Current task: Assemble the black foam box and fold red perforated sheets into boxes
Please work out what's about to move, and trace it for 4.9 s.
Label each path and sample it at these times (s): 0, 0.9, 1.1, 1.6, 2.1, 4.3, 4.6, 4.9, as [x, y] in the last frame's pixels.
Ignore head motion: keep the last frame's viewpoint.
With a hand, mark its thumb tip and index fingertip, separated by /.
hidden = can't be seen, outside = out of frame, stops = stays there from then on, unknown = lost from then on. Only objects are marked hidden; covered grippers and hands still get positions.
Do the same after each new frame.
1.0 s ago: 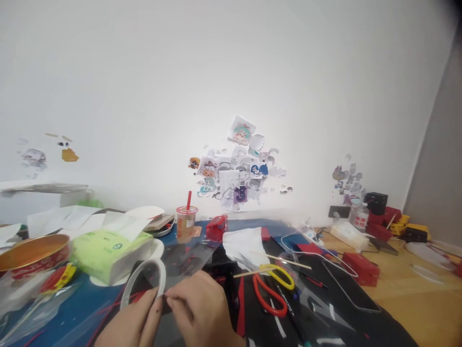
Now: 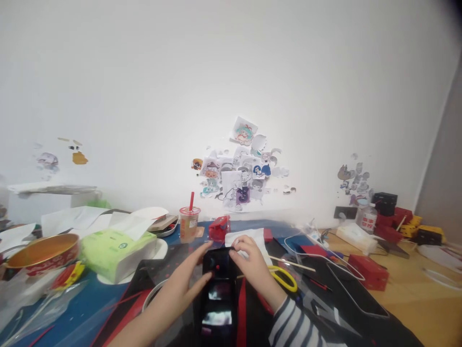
black foam box with clear windows: [218, 294] [216, 296] [215, 295] [209, 292] stops
short white tape strip: hidden [236, 255] [241, 254] [218, 276] [215, 273] [211, 279] stops
left hand: [204, 277]/[208, 250] [210, 296]/[218, 278] [210, 287]/[215, 271] [204, 274]/[205, 260] [202, 274]/[204, 263] unknown
right hand: [230, 254]/[233, 260] [230, 256]/[231, 253] [237, 251]/[239, 245] [218, 274]/[224, 268] [218, 266]/[223, 266] [219, 276]/[219, 256] [219, 276]/[217, 254] [222, 272]/[216, 257]

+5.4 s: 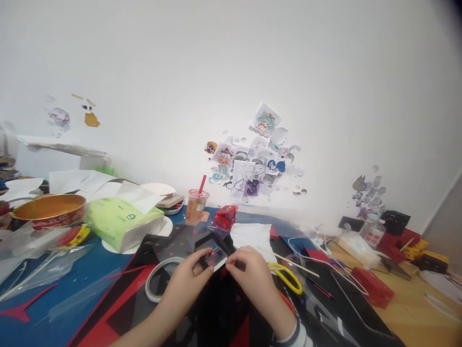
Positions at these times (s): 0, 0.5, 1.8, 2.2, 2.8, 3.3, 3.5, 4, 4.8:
black foam box with clear windows: [219, 279] [216, 271] [217, 273] [217, 273] [217, 273] [216, 269] [217, 273] [216, 273] [222, 280]
left hand: [215, 265]/[213, 251] [214, 270]/[214, 250] [217, 272]/[217, 250] [218, 272]/[218, 251] [215, 271]/[215, 250] [217, 270]/[215, 248] [218, 271]/[216, 249] [216, 275]/[219, 252] [218, 277]/[221, 252]
right hand: [231, 263]/[225, 269] [223, 273]/[219, 280] [223, 272]/[220, 286] [225, 276]/[221, 288] [228, 273]/[218, 279] [223, 282]/[212, 288] [226, 279]/[214, 278] [226, 277]/[222, 293] [239, 273]/[233, 282]

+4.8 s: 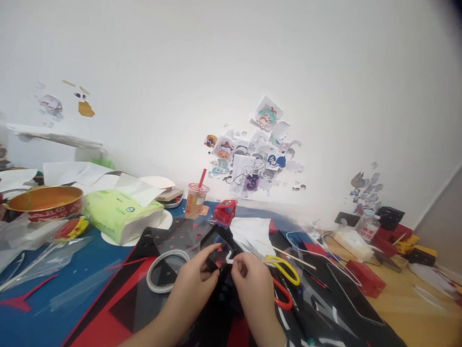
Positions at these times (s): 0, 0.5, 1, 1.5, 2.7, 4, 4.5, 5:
black foam box with clear windows: [222, 272] [231, 271] [228, 267] [226, 275] [225, 283] [228, 285] [227, 284] [225, 281]
left hand: [219, 269]/[221, 245] [217, 269]/[221, 246] [220, 260]/[221, 247] [217, 258]/[221, 246] [218, 252]/[216, 254] [218, 251]/[203, 263] [216, 247]/[211, 261] [215, 257]/[211, 269]
right hand: [240, 265]/[233, 273] [264, 237]/[261, 243] [231, 246]/[227, 238] [227, 259]/[229, 253] [226, 250]/[224, 256] [236, 242]/[225, 252] [247, 235]/[229, 243] [239, 255]/[243, 265]

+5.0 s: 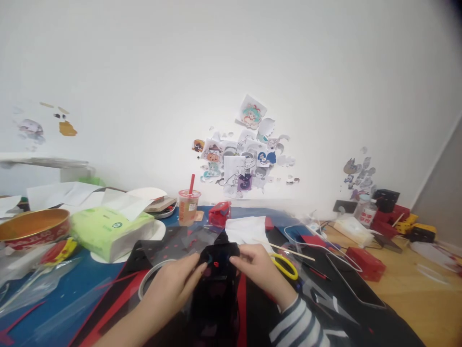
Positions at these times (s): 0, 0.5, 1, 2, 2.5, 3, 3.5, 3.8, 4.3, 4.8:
black foam box with clear windows: [216, 286] [229, 263] [229, 269] [221, 259] [225, 289] [220, 286] [217, 285] [215, 286] stops
left hand: [204, 264]/[202, 276] [204, 276]/[204, 234] [200, 286]/[210, 236] [203, 265]/[206, 236] [208, 273]/[229, 257] unknown
right hand: [228, 258]/[234, 267] [241, 245]/[239, 243] [240, 253]/[242, 249] [258, 232]/[244, 232] [231, 248]/[233, 250] [227, 248]/[230, 252] [229, 245]/[230, 262] [227, 246]/[227, 264] [222, 250]/[220, 262] [230, 243]/[230, 260]

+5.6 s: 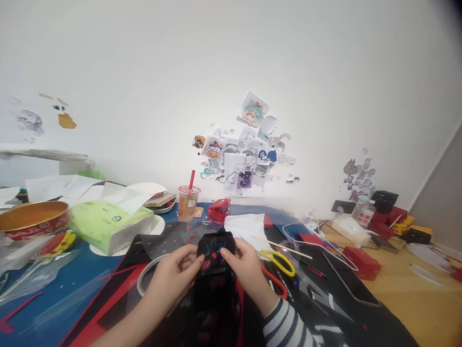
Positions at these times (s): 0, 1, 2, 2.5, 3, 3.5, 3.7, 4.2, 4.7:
white double-sided tape roll: [156, 276] [156, 276] [166, 271] [181, 243] [184, 245] [179, 237] [178, 238] [181, 258] [177, 255]
black foam box with clear windows: [216, 281] [216, 284] [205, 294] [205, 294] [205, 294] [205, 294] [205, 294] [205, 294] [216, 282]
short white tape strip: hidden hidden hidden hidden hidden [196, 256] [197, 268] [227, 236] [229, 235]
left hand: [206, 257]/[202, 262] [203, 253]/[203, 256] [164, 283]/[162, 287] [191, 267]/[192, 269] [194, 273]/[204, 265] [188, 258]/[194, 244] [173, 242]/[179, 232] [196, 259]/[202, 247] [206, 264]/[213, 250]
right hand: [221, 249]/[218, 247] [230, 240]/[226, 243] [259, 233]/[255, 236] [196, 270]/[188, 252] [210, 261]/[207, 261] [206, 261]/[198, 268] [212, 271]/[205, 277] [231, 237]/[229, 235] [229, 235]/[230, 233]

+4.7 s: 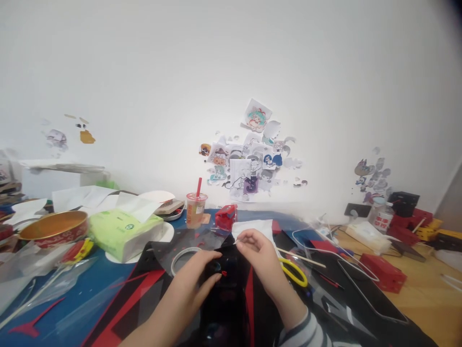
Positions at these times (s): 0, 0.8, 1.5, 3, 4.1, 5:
black foam box with clear windows: [224, 292] [222, 294] [222, 293] [222, 289] [217, 292] [212, 296]
short white tape strip: [237, 242] [232, 252] [225, 270] [226, 265] [223, 270] [216, 261]
left hand: [215, 273]/[221, 257] [210, 262]/[218, 268] [217, 278]/[220, 264] [221, 289]/[221, 262] [222, 278]/[219, 287] [218, 273]/[214, 286]
right hand: [236, 242]/[237, 240] [241, 244]/[241, 250] [229, 259]/[228, 266] [229, 257]/[226, 261] [223, 258]/[216, 252] [221, 269]/[228, 270]

